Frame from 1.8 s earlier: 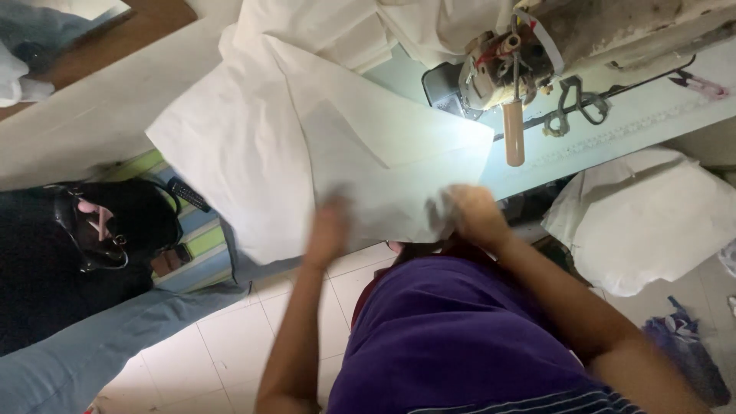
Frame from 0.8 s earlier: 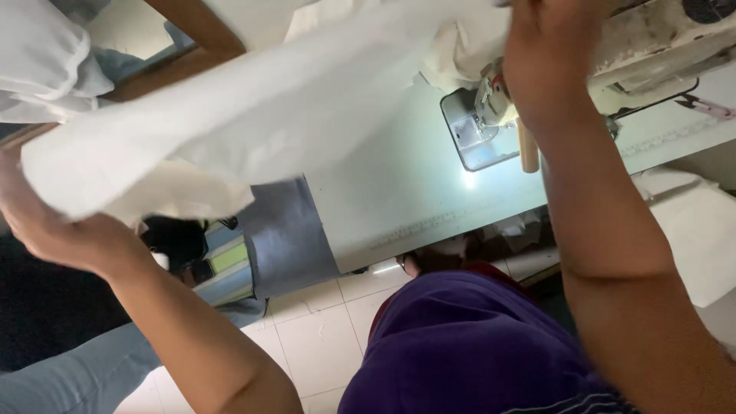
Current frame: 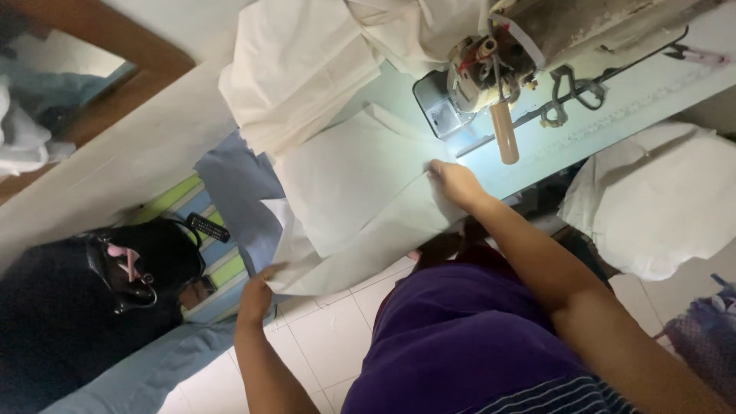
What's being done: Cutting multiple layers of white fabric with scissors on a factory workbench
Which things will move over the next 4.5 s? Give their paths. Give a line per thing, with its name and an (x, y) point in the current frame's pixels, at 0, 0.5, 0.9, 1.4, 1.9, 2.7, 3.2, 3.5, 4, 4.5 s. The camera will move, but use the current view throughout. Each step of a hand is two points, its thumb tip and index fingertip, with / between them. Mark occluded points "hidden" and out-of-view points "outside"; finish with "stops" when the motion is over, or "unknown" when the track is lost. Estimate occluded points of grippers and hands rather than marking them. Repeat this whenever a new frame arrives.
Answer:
white fabric sheet: (351, 207) (397, 183) (406, 182) (416, 189) (410, 185) (414, 187) (420, 185) (424, 182) (422, 179) (405, 185)
left hand: (269, 278)/(289, 264) (287, 207)/(289, 203) (307, 189)/(312, 181) (326, 213)/(316, 203) (311, 199)/(301, 194) (311, 195)/(307, 205) (323, 194)/(312, 195) (312, 234)/(305, 220) (351, 191)/(348, 172) (380, 206)/(383, 182)
right hand: (434, 176)/(433, 175) (496, 153)/(494, 146) (498, 138)/(493, 130) (516, 132)/(510, 122) (516, 108)/(514, 111) (511, 103)/(520, 107) (498, 139)/(509, 111) (506, 130)/(519, 104) (518, 134)/(524, 103) (508, 155)/(508, 135)

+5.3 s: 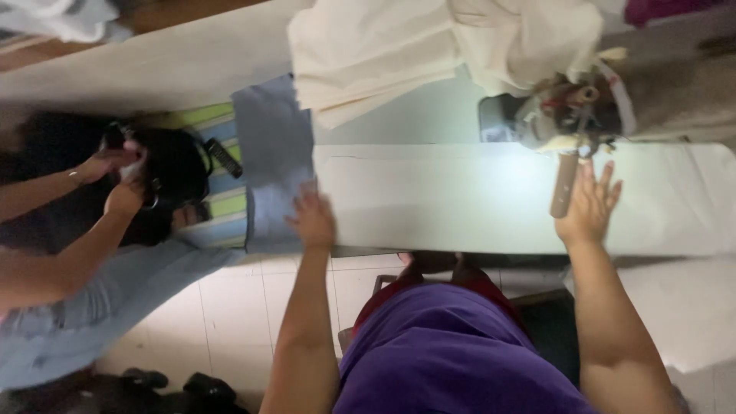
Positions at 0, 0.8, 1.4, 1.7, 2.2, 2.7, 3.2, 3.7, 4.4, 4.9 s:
white fabric sheet: (506, 199) (473, 192) (468, 190) (468, 191) (475, 188) (454, 203) (375, 179) (418, 178) (430, 184) (427, 183)
left hand: (329, 201)/(321, 189) (356, 168)/(351, 157) (346, 159)/(345, 153) (340, 162)/(334, 153) (387, 198)/(377, 175) (272, 207)/(270, 204) (264, 195)/(251, 185) (447, 282)/(463, 277) (400, 272)/(411, 266) (385, 280)/(394, 272)
right hand: (569, 201)/(579, 162) (498, 197)/(503, 170) (496, 196)/(502, 168) (496, 196)/(503, 168) (499, 196)/(506, 169) (440, 209)/(440, 178) (414, 191)/(410, 170) (421, 190)/(420, 176) (451, 215)/(471, 196) (450, 211)/(469, 199)

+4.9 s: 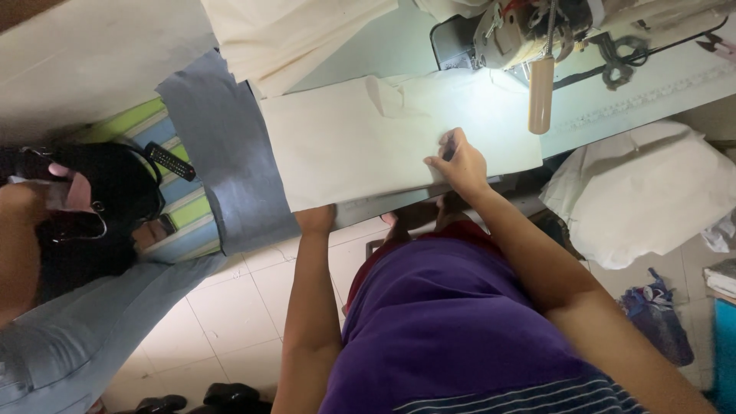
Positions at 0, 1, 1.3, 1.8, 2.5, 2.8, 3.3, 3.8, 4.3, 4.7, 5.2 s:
white fabric sheet: (397, 138) (412, 134) (411, 133) (400, 136) (401, 136) (409, 132) (403, 131) (407, 126) (419, 156) (421, 154) (404, 164)
left hand: (377, 249)/(385, 239) (374, 213)/(375, 198) (319, 210)/(315, 183) (315, 217)/(307, 180) (315, 213)/(302, 178) (311, 195)/(299, 200) (304, 197)/(296, 207) (306, 197)/(299, 200) (347, 180)/(335, 158) (348, 181)/(337, 155) (390, 167)/(387, 138)
right hand: (427, 162)/(444, 145) (447, 160)/(450, 148) (441, 157)/(447, 143) (437, 157)/(437, 146) (437, 155)/(438, 145) (437, 155)/(440, 145) (433, 154)/(438, 143) (433, 151)/(437, 140) (357, 172)/(345, 144) (399, 195)/(390, 167) (607, 89)/(616, 69)

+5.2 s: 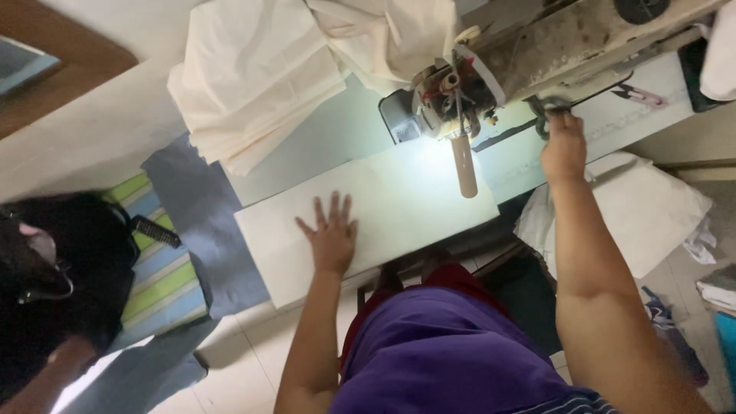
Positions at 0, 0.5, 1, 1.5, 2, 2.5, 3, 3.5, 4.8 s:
white fabric sheet: (368, 219) (343, 170) (329, 178) (326, 185) (325, 200) (325, 198) (321, 201) (294, 222) (297, 210)
large dark scissors: (536, 122) (501, 218) (396, 237) (386, 237) (370, 233) (359, 226) (349, 213) (340, 198) (472, 221)
white fabric offcut: hidden hidden hidden hidden hidden hidden hidden (374, 159) (386, 129)
left hand: (355, 222)/(349, 196) (307, 200)/(295, 177) (356, 206)/(343, 181) (358, 212)/(342, 185) (362, 224)/(344, 196) (330, 184)/(316, 161) (330, 182)/(314, 160) (333, 182)/(313, 160) (368, 139)/(371, 137)
right hand: (545, 133)/(548, 115) (502, 227)/(498, 240) (410, 260)/(421, 264) (400, 259)/(415, 266) (381, 248)/(396, 255) (365, 243)/(383, 249) (356, 231)/(376, 235) (347, 212)/(367, 220) (466, 254)/(487, 260)

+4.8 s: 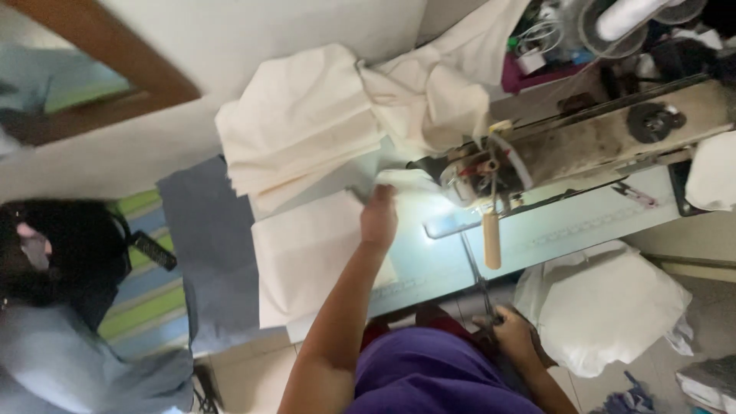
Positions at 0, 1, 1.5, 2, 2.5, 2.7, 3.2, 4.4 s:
white fabric sheet: (316, 253) (342, 236) (394, 220) (386, 216) (386, 216) (386, 217) (385, 221) (387, 234)
large dark scissors: (482, 287) (461, 279) (453, 281) (471, 324) (448, 308) (447, 306) (446, 309) (440, 304)
left hand: (393, 197)/(396, 196) (397, 256)/(400, 244) (404, 252)/(412, 232) (400, 245)/(403, 221) (404, 252)/(405, 228) (404, 252)/(405, 229) (409, 261)/(408, 235) (420, 289)/(407, 248)
right hand: (473, 319)/(493, 328) (456, 314)/(476, 314) (450, 310)/(468, 315) (473, 358)/(479, 356) (443, 338)/(452, 347) (444, 339)/(455, 348) (440, 340)/(452, 350) (436, 327)/(445, 338)

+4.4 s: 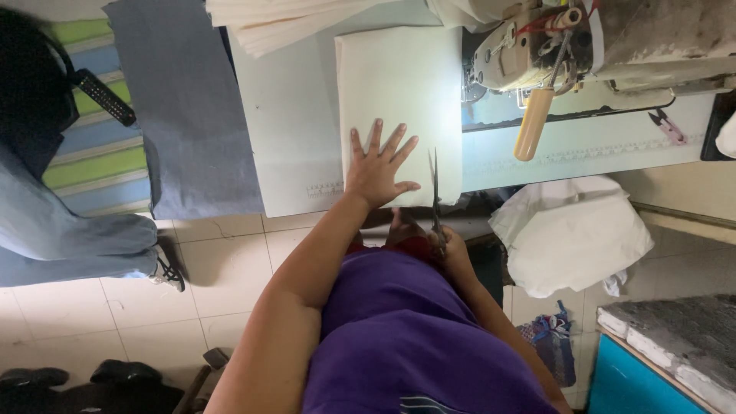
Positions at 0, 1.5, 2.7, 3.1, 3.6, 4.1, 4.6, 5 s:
white fabric sheet: (399, 115) (403, 128) (402, 152) (399, 151) (398, 153) (399, 162) (396, 168) (393, 174)
large dark scissors: (436, 207) (433, 196) (432, 197) (430, 194) stops
left hand: (421, 187)/(416, 139) (370, 97)/(379, 60) (411, 138)/(416, 116) (416, 140)/(419, 109) (417, 151)/(419, 120) (416, 153)/(417, 121) (418, 167)/(418, 134) (419, 178)/(419, 145)
right hand: (426, 229)/(433, 241) (424, 223)/(430, 237) (419, 222)/(427, 238) (418, 219)/(426, 233) (417, 216)/(425, 233) (419, 214)/(424, 230) stops

